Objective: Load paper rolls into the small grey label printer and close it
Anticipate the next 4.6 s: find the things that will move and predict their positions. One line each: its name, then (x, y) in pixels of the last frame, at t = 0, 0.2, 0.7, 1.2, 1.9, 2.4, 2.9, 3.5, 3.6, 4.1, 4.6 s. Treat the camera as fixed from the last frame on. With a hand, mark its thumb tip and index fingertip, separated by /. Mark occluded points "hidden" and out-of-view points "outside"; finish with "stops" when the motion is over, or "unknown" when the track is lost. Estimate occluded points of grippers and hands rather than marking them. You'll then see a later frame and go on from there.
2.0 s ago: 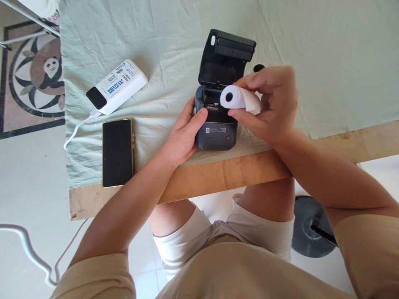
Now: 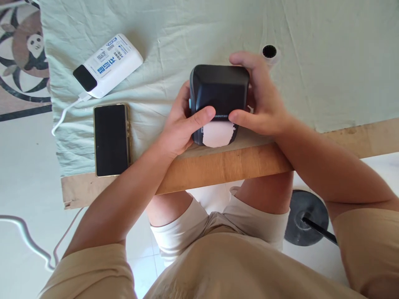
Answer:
small grey label printer: (218, 104) (219, 106) (219, 105) (216, 99) (218, 101) (224, 106) (223, 107) (204, 90) (205, 89) (204, 89) (208, 91)
white paper roll with narrow core: hidden hidden hidden hidden (216, 118) (226, 108) (231, 106) (266, 66) (258, 74) (254, 97) (254, 97)
left hand: (212, 105)/(209, 88) (222, 99)/(214, 95) (215, 90)/(217, 87) (188, 81)/(210, 77) (193, 80)/(217, 82) (214, 92)/(222, 85) (210, 98)/(203, 75) (186, 81)/(198, 81) (185, 80)/(198, 81) (187, 77)/(198, 63) (189, 81)/(199, 67)
right hand: (225, 122)/(220, 70) (227, 127)/(218, 71) (228, 123)/(220, 68) (225, 111)/(217, 60) (237, 107)/(234, 60) (231, 92)/(237, 98) (226, 113)/(230, 94) (234, 76)/(253, 70) (227, 88)/(247, 79) (250, 88)/(251, 61) (250, 78)/(256, 56)

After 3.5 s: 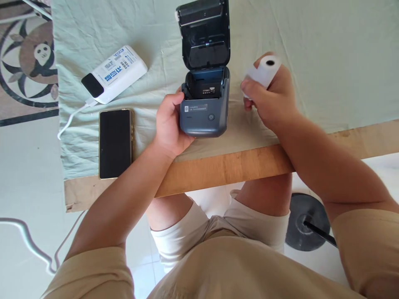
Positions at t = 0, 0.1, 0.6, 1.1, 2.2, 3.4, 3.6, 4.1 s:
small grey label printer: (206, 96) (206, 95) (205, 95) (209, 97) (221, 108) (221, 107) (221, 107) (217, 104)
white paper roll with narrow core: (262, 75) (255, 82) (252, 103) stops
thin white paper roll with wide black core: (262, 68) (262, 68) (262, 68) (261, 67) (231, 97) (224, 96) (223, 100) (217, 109)
left hand: (189, 87)/(200, 88) (187, 87)/(199, 88) (190, 84)/(200, 72) (191, 88)/(200, 75) (211, 106)/(202, 81) (216, 113)/(202, 80) (218, 116)/(204, 80) (216, 111)/(202, 82)
right hand: (233, 83)/(251, 78) (226, 94)/(246, 85) (248, 94)/(249, 70) (248, 84)/(253, 65) (231, 107)/(232, 102) (227, 101)/(235, 105) (231, 99)/(231, 99) (222, 126)/(225, 121)

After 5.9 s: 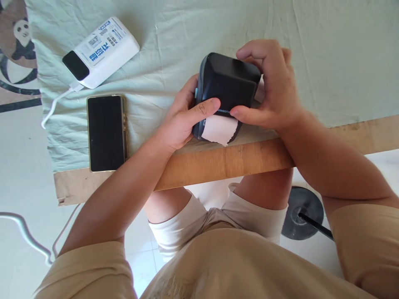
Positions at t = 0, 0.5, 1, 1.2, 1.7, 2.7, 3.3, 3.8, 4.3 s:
small grey label printer: (224, 96) (223, 91) (222, 91) (225, 94) (231, 97) (223, 88) (223, 91) stops
thin white paper roll with wide black core: hidden hidden hidden (223, 115) (241, 99) outside (284, 44) (288, 46) (288, 46)
left hand: (221, 87)/(221, 86) (197, 64)/(222, 70) (204, 75)/(212, 68) (199, 62)/(221, 76) (227, 76)/(225, 73) (214, 67)/(215, 81) (214, 70)/(216, 77) (212, 74)/(215, 79) (210, 69)/(215, 79)
right hand: (224, 112)/(229, 64) (231, 104)/(227, 58) (229, 109)/(220, 64) (235, 109)/(231, 66) (261, 59)/(242, 72) (320, 1)/outside (271, 68)/(279, 34) (256, 97)/(245, 79) (260, 65)/(303, 33)

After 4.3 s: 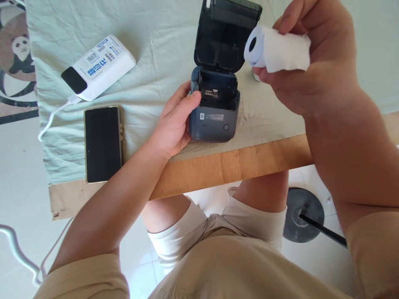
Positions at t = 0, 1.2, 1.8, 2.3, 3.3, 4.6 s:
white paper roll with narrow core: (274, 50) (217, 102) (219, 105) (221, 109) hidden hidden
left hand: (203, 81)/(208, 90) (208, 84)/(204, 79) (214, 113)/(202, 74) (215, 122)/(205, 72) (202, 140)/(192, 68) (193, 87)/(222, 72)
right hand: (248, 77)/(285, 48) (224, 108)/(217, 118) (253, 64)/(254, 28) (249, 77)/(250, 63) (229, 113)/(219, 67) (232, 113)/(222, 67)

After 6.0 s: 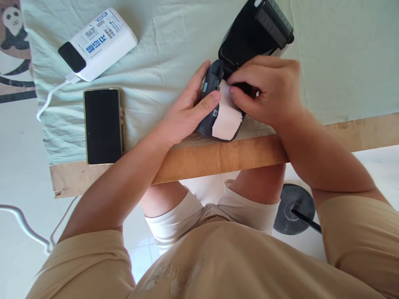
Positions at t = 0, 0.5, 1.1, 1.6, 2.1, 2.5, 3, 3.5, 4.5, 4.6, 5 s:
small grey label printer: (223, 96) (223, 97) (211, 86) (214, 89) (214, 89) (214, 89) (213, 90) (215, 91) (219, 95) stops
white paper roll with narrow core: (229, 100) (233, 96) (273, 55) (250, 64) (248, 68) stops
thin white paper roll with wide black core: (282, 47) (282, 47) (282, 47) (282, 47) (282, 47) (276, 47) (292, 35) (245, 69) (218, 100) (218, 99) (223, 104)
left hand: (218, 89)/(215, 64) (216, 82)/(216, 64) (199, 84)/(193, 64) (203, 96)/(192, 72) (207, 99)/(196, 70) (208, 98)/(194, 73) (210, 95)/(196, 71) (212, 97)/(200, 66) (213, 90)/(204, 68) (216, 96)/(204, 68) (218, 105)/(204, 64)
right hand: (233, 91)/(226, 92) (230, 105)/(233, 89) (263, 49)/(255, 38) (235, 84)/(241, 64) (290, 44)/outside (271, 67)/(273, 28) (281, 43)/(296, 6) (229, 85)/(235, 68) (213, 124)/(222, 120) (214, 133)/(219, 118) (265, 56)/(273, 18)

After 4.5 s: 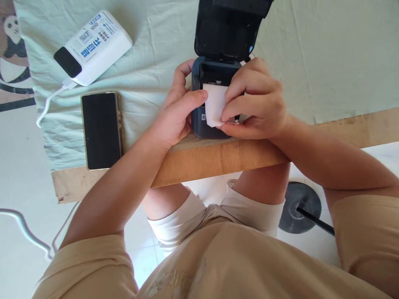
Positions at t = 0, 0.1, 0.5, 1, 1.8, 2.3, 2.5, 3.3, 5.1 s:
thin white paper roll with wide black core: (216, 100) (215, 99) (220, 104) hidden hidden hidden hidden hidden (225, 101)
left hand: (210, 90)/(201, 67) (214, 95)/(200, 67) (216, 104)/(200, 62) (216, 98)/(201, 61) (213, 88)/(212, 77) (196, 66)/(204, 77) (196, 78)/(198, 79) (189, 56)/(212, 68) (214, 72)/(214, 93)
right hand: (211, 124)/(222, 120) (213, 134)/(218, 118) (264, 50)/(272, 8) (231, 110)/(229, 91) (224, 120)/(216, 64) (227, 112)/(216, 66) (230, 102)/(220, 67) (222, 114)/(213, 65) (228, 104)/(222, 88)

